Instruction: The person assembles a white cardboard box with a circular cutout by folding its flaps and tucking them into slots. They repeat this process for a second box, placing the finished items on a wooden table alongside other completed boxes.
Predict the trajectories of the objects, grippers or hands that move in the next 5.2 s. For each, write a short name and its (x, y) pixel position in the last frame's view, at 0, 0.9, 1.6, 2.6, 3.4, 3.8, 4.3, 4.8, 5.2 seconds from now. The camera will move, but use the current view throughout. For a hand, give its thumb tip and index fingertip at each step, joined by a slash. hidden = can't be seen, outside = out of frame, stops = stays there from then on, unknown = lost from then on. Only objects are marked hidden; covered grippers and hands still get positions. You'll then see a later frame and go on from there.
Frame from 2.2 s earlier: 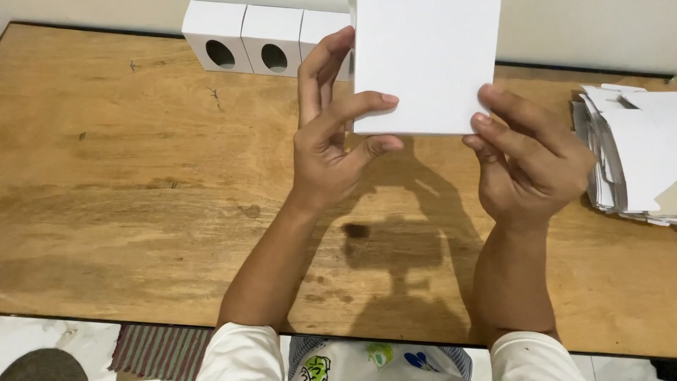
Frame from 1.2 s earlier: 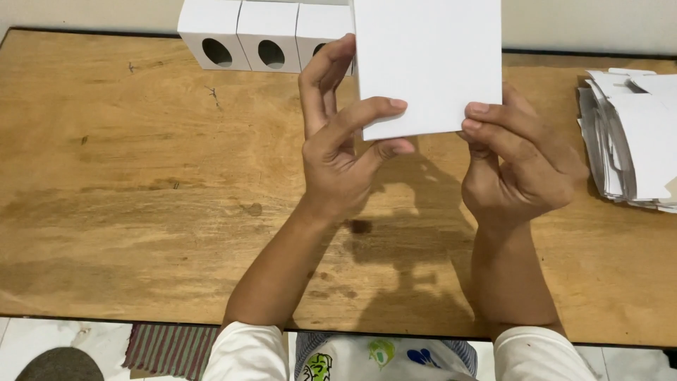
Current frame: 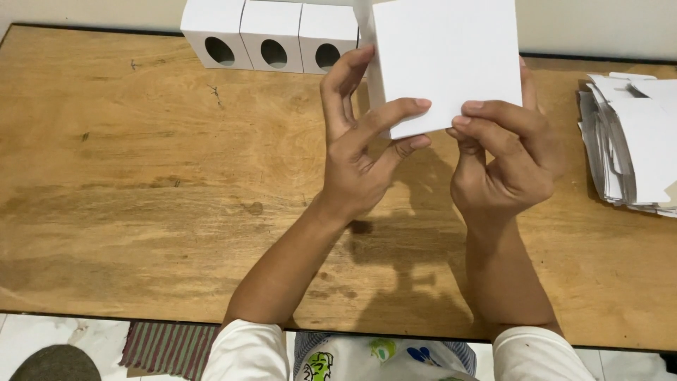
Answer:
white cardboard box with round cutout: (444, 66) (459, 68) (466, 69) (472, 76) (459, 70) (458, 70) (452, 83) (424, 120) (425, 150)
left hand: (427, 133)/(423, 107) (429, 131)/(439, 108) (424, 127)/(440, 103) (428, 130)/(450, 113) (390, 117)/(375, 60) (386, 119)/(376, 71) (377, 111)/(370, 75) (368, 159)/(352, 80) (414, 185)/(419, 106)
right hand: (464, 112)/(460, 122) (477, 114)/(459, 132) (449, 134)/(440, 143) (439, 138)/(438, 150) (510, 107)/(554, 43) (524, 111)/(572, 40) (501, 135)/(563, 41) (443, 182)/(500, 48) (451, 182)/(442, 96)

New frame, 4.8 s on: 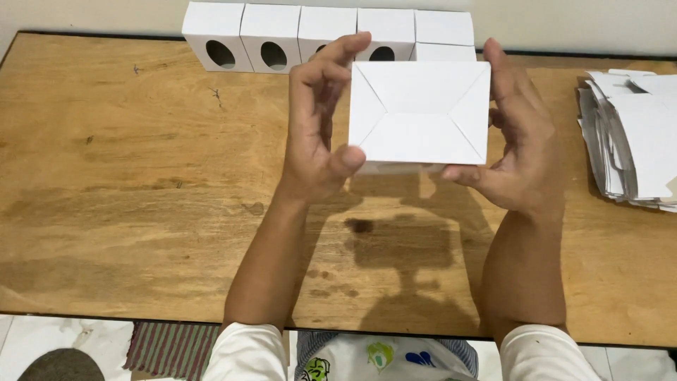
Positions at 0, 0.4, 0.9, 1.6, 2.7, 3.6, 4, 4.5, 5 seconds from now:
white cardboard box with round cutout: (419, 114) (421, 145) (433, 127) (436, 123) (441, 121) (453, 127) (454, 131) (457, 132) (427, 104)
left hand: (363, 153)/(347, 77) (411, 179)/(414, 101) (400, 126)/(400, 84) (403, 119)/(398, 86) (423, 125)/(413, 97) (438, 139)/(425, 107) (448, 156)/(430, 111) (450, 156)/(428, 112) (342, 68)/(355, 89)
right hand: (440, 177)/(494, 43) (447, 176)/(438, 92) (463, 128)/(468, 115) (478, 108)/(481, 116) (469, 97)/(461, 117) (455, 104)/(454, 122) (445, 107)/(450, 121) (431, 116)/(435, 128) (407, 169)/(408, 122)

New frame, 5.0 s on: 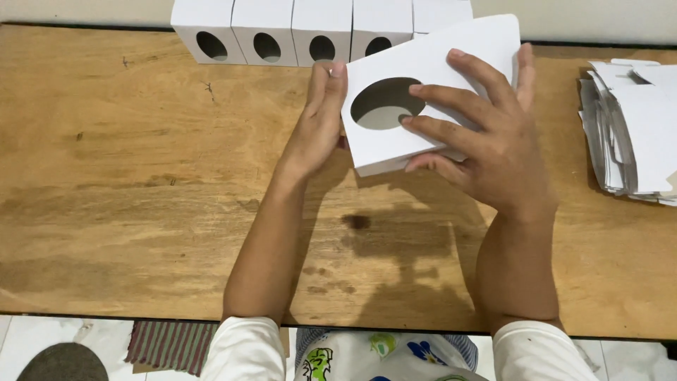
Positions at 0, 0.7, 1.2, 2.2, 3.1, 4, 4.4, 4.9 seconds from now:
white cardboard box with round cutout: (423, 101) (418, 107) (424, 105) (437, 116) (424, 93) (424, 109) (432, 123) (442, 110)
left hand: (335, 64)/(349, 85) (395, 130)/(363, 37) (397, 130)/(370, 42) (427, 147)/(404, 63) (345, 104)/(364, 70) (412, 151)/(385, 65) (429, 160)/(403, 77) (430, 155)/(406, 78)
right hand: (403, 168)/(404, 120) (465, 104)/(472, 101) (477, 96)/(478, 102) (456, 111)/(456, 123) (439, 110)/(449, 108) (473, 96)/(477, 100) (443, 106)/(442, 112) (430, 106)/(432, 112)

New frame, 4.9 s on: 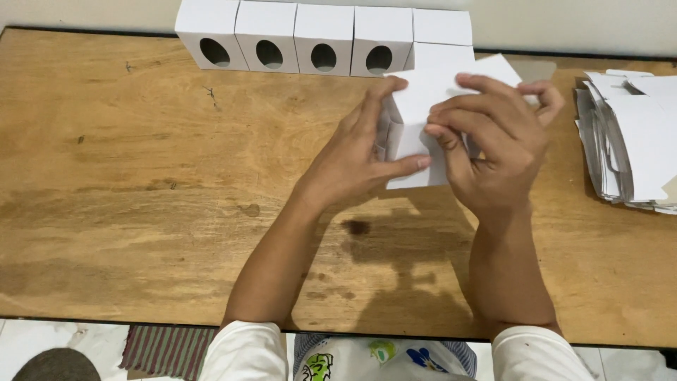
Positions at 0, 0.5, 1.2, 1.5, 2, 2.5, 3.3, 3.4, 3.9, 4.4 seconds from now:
white cardboard box with round cutout: (442, 119) (403, 80) (401, 122) (400, 132) (398, 132) (403, 116) (409, 135) (411, 137) (416, 136) (411, 130)
left hand: (430, 162)/(407, 88) (387, 113)/(340, 67) (365, 110)/(361, 69) (370, 115)/(365, 73) (386, 127)/(357, 55) (429, 166)/(415, 94) (413, 164)/(407, 116) (411, 163)/(406, 112) (413, 161)/(414, 119) (421, 162)/(407, 117)
right hand: (431, 115)/(433, 121) (458, 124)/(511, 46) (443, 153)/(461, 101) (451, 160)/(460, 114) (445, 152)/(453, 111) (434, 140)/(451, 103) (462, 130)/(460, 109) (463, 130)/(455, 112) (458, 149)/(442, 118) (454, 125)/(437, 125)

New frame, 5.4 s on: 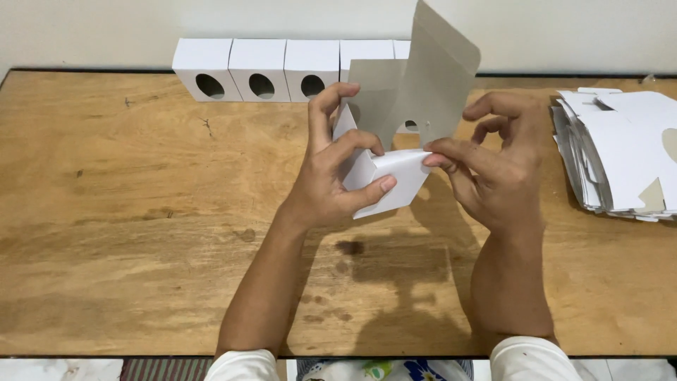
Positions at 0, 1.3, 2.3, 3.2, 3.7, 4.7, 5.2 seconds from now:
white cardboard box with round cutout: (387, 155) (372, 152) (379, 156) (371, 150) (377, 151) (364, 148) (367, 146)
left hand: (392, 177)/(381, 158) (382, 177)/(372, 157) (390, 182)/(378, 160) (399, 186)/(376, 159) (404, 190)/(384, 166) (379, 176)/(360, 156) (391, 179)/(368, 155)
right hand: (426, 148)/(429, 144) (419, 157)/(463, 156) (405, 159)/(418, 148) (388, 164)/(384, 170) (395, 162)/(393, 170) (428, 131)/(409, 147) (420, 136)/(410, 154)

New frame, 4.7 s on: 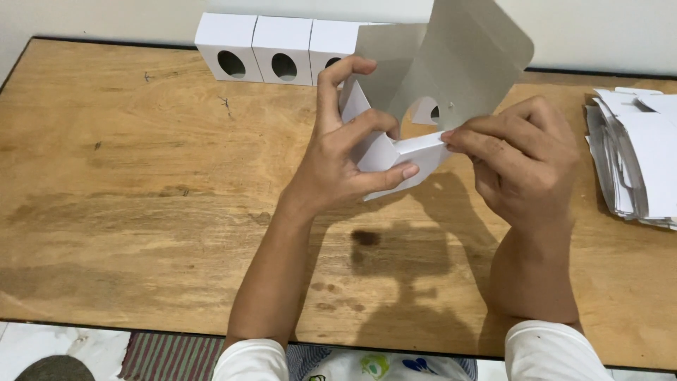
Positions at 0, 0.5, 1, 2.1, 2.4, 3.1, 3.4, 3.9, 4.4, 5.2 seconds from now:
white cardboard box with round cutout: (400, 133) (403, 131) (407, 128) (419, 131) (418, 129) (419, 137) (410, 166) (460, 131) (461, 131) (447, 125)
left hand: (415, 163)/(395, 141) (427, 168)/(403, 141) (436, 172)/(418, 145) (441, 186)/(425, 141) (441, 181)/(425, 126) (418, 206)/(385, 85) (367, 192)/(370, 73) (454, 193)/(429, 88) (398, 140)/(432, 101) (403, 124)/(435, 115)
right hand: (471, 119)/(449, 135) (462, 124)/(449, 142) (461, 140)/(432, 144) (436, 180)/(436, 140) (435, 173)/(441, 127) (459, 169)/(449, 147) (464, 190)/(445, 177) (508, 155)/(501, 75) (507, 192)/(442, 135) (437, 182)/(423, 145)

